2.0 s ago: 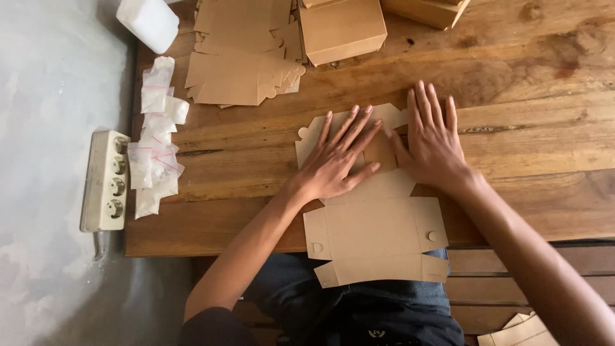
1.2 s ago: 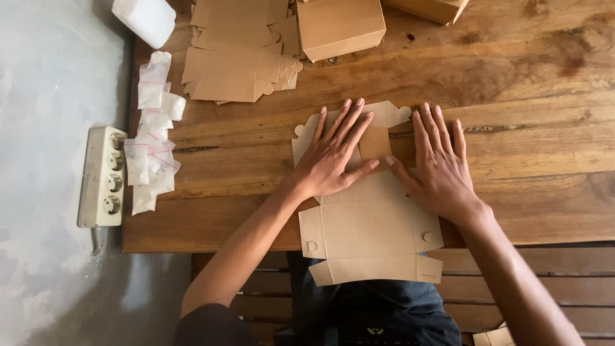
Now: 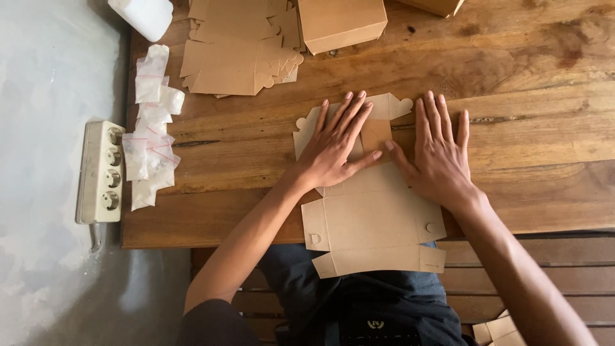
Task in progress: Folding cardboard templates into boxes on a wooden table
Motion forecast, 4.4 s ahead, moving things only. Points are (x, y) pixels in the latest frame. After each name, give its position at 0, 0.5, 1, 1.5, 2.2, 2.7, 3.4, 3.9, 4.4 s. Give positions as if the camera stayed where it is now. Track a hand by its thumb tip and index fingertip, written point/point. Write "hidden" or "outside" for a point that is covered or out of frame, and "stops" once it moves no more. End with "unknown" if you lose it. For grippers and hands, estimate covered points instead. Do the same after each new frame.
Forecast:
left hand: (382, 157)/(371, 107) (381, 157)/(379, 105) (380, 155)/(379, 117) (381, 155)/(378, 115) (380, 156)/(373, 108) stops
right hand: (386, 145)/(419, 103) (382, 106)/(414, 65) (389, 158)/(419, 116) (380, 119)/(407, 77) (387, 144)/(412, 105) (385, 126)/(414, 84) (383, 134)/(415, 90) (383, 152)/(414, 104) (381, 120)/(412, 79)

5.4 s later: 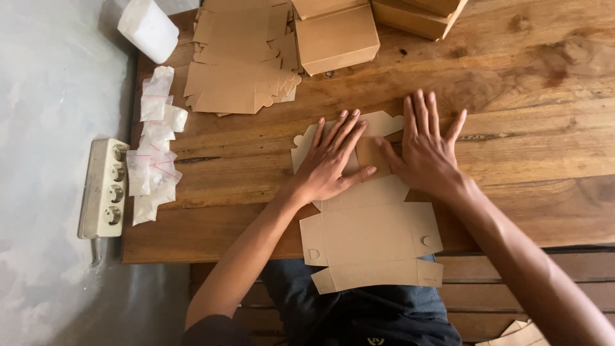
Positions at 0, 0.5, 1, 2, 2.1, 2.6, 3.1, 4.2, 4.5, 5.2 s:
flat cardboard box template: (366, 201) (365, 202) (370, 189) (376, 191) stops
left hand: (376, 173)/(366, 124) (328, 164)/(316, 114) (311, 143)/(304, 135) (309, 131)/(311, 128) (317, 132)/(324, 127) (337, 157)/(338, 103) (348, 169)/(319, 119) (344, 148)/(301, 111) (345, 171)/(296, 149) (338, 128)/(303, 102)
right hand: (377, 141)/(407, 100) (347, 147)/(340, 100) (340, 135)/(350, 96) (343, 137)/(350, 100) (344, 134)/(350, 101) (354, 127)/(351, 99) (350, 134)/(349, 101) stops

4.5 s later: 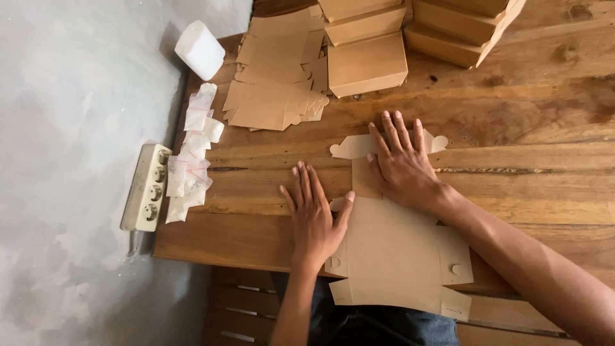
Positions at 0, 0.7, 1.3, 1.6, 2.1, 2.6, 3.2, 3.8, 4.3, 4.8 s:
left hand: (356, 194)/(311, 167) (355, 151)/(324, 124) (358, 191)/(315, 166) (358, 176)/(317, 150) (356, 171)/(318, 146) (357, 193)/(315, 170) (356, 148)/(318, 126) (357, 194)/(318, 164) unknown

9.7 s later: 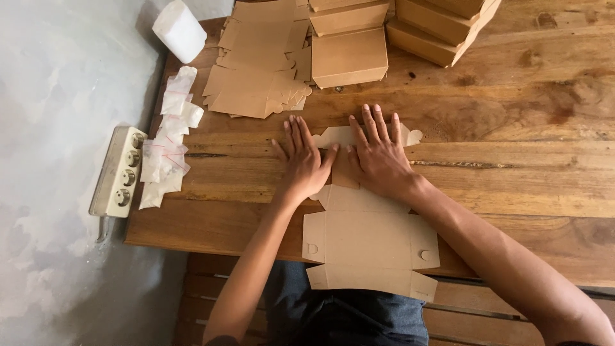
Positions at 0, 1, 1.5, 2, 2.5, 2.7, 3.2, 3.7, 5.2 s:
flat cardboard box template: (368, 209) (368, 208) (369, 208) (369, 210) (371, 210) (364, 204) (334, 194) (243, 93) (333, 177)
left hand: (338, 144)/(301, 119) (338, 144)/(299, 120) (336, 174)/(303, 147) (338, 161)/(301, 134) (357, 191)/(310, 148) (356, 191)/(323, 155) (307, 153)/(307, 170) (221, 137)/(219, 112) (350, 191)/(345, 165)
right hand: (348, 151)/(350, 120) (348, 151)/(350, 120) (348, 151)/(350, 120) (349, 151)/(350, 119) (350, 149)/(353, 115) (352, 146)/(354, 113) (355, 142)/(357, 105) (371, 121)/(365, 94) (368, 152)/(365, 120)

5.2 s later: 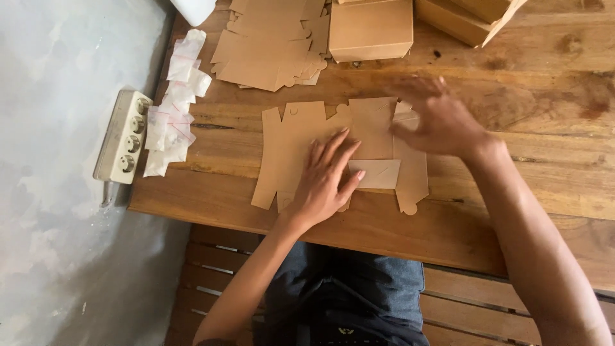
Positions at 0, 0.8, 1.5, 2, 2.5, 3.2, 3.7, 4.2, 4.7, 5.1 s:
flat cardboard box template: (344, 157) (347, 163) (349, 161) (357, 174) (360, 181) (370, 169) (373, 169) stops
left hand: (360, 172)/(358, 145) (368, 184)/(371, 151) (377, 207)/(375, 154) (366, 209)/(365, 154) (373, 234)/(372, 200) (389, 232)/(381, 193) (399, 264)/(386, 196) stops
right hand: (384, 133)/(384, 98) (383, 116)/(393, 105) (387, 130)/(389, 122) (392, 187)/(396, 181) (383, 229)/(384, 210) (404, 220)/(417, 186) (405, 209)/(451, 174) (407, 180)/(452, 147) (401, 224)/(440, 186) (406, 174)/(449, 139)

